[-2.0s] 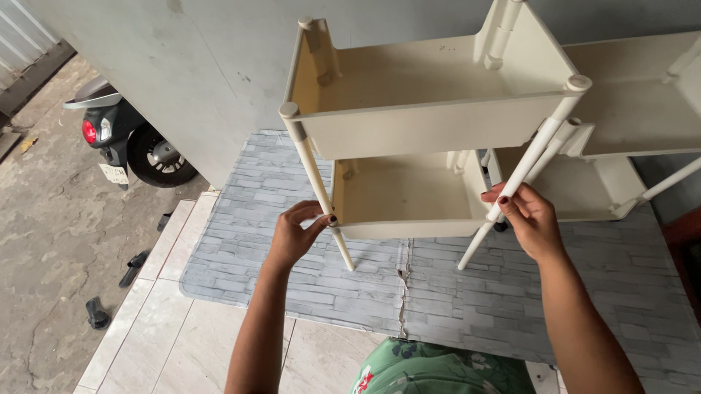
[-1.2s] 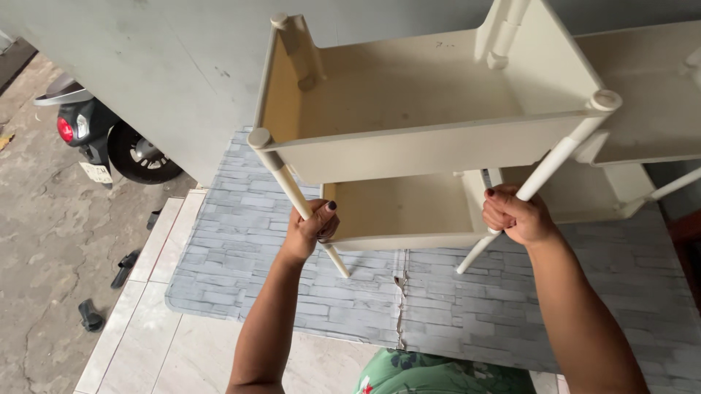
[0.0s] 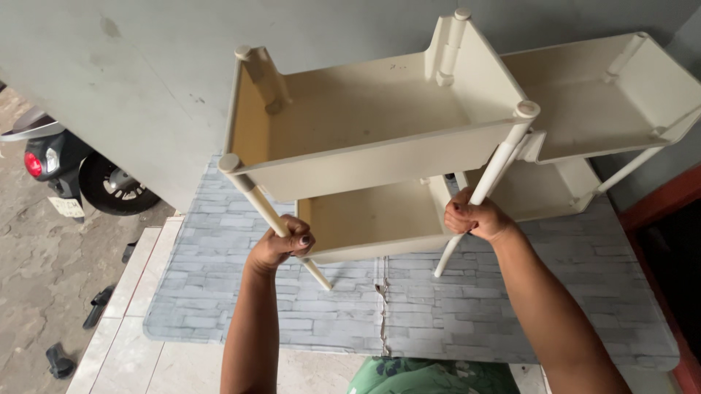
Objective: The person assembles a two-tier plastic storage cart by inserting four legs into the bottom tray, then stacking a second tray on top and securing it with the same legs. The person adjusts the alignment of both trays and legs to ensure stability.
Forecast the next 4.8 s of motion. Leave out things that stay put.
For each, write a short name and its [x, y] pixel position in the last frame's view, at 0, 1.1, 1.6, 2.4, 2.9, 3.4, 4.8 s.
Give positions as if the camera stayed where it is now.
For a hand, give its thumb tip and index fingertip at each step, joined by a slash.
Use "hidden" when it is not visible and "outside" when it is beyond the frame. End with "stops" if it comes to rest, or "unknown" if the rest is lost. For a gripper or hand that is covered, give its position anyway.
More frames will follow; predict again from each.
cream two-tier plastic rack with bare legs: [375, 170] [373, 159] [372, 150] [370, 160] [370, 162] [374, 162] [356, 138]
left hand: [309, 238]/[285, 243] [302, 219]/[294, 229] [298, 251]/[291, 232] [299, 253]/[294, 239] [299, 253]/[295, 240] [300, 254]/[295, 240] [300, 242]/[297, 233]
right hand: [455, 207]/[477, 218] [445, 185]/[456, 211] [456, 227]/[455, 207] [451, 231]/[447, 219] [453, 231]/[448, 219] [455, 232]/[449, 220] [439, 194]/[435, 184]

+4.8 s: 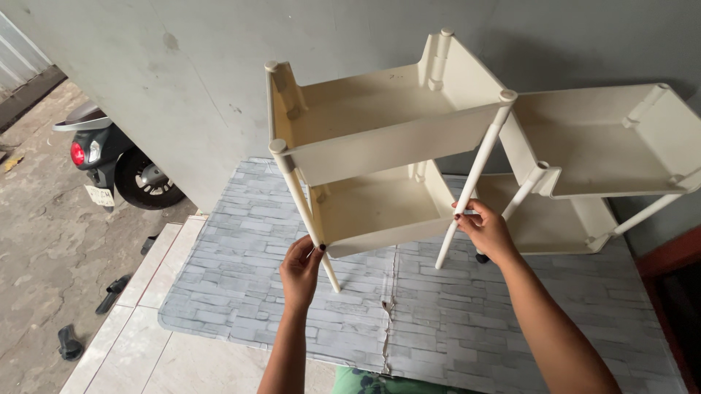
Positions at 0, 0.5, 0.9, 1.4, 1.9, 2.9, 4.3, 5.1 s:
cream two-tier plastic rack with bare legs: [383, 156] [383, 161] [378, 167] [380, 163] [379, 156] [377, 155] [385, 147] [388, 142]
left hand: [321, 246]/[319, 238] [325, 236]/[332, 222] [316, 236]/[308, 242] [323, 208]/[319, 233] [322, 205]/[322, 223] [316, 244]/[312, 235] [367, 231]/[347, 211] [382, 251]/[380, 223]
right hand: [456, 217]/[453, 207] [456, 198]/[452, 199] [446, 191]/[468, 206] [454, 175]/[466, 200] [447, 173]/[456, 195] [467, 199]/[459, 184] [473, 182]/[479, 150] [456, 188]/[456, 180]

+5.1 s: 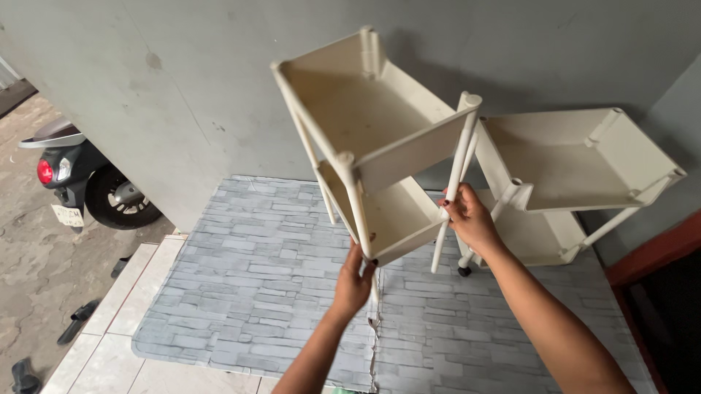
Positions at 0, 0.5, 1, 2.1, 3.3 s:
cream two-tier plastic rack with bare legs: [379, 159] [397, 164] [393, 171] [396, 179] [393, 180]
left hand: [373, 265]/[371, 237] [350, 254]/[354, 225] [354, 243]/[348, 211] [357, 219]/[353, 243] [353, 227]/[343, 246]
right hand: [444, 203]/[443, 196] [441, 229]/[442, 219] [443, 237]/[438, 229] [436, 210]/[447, 240] [426, 222]/[438, 247]

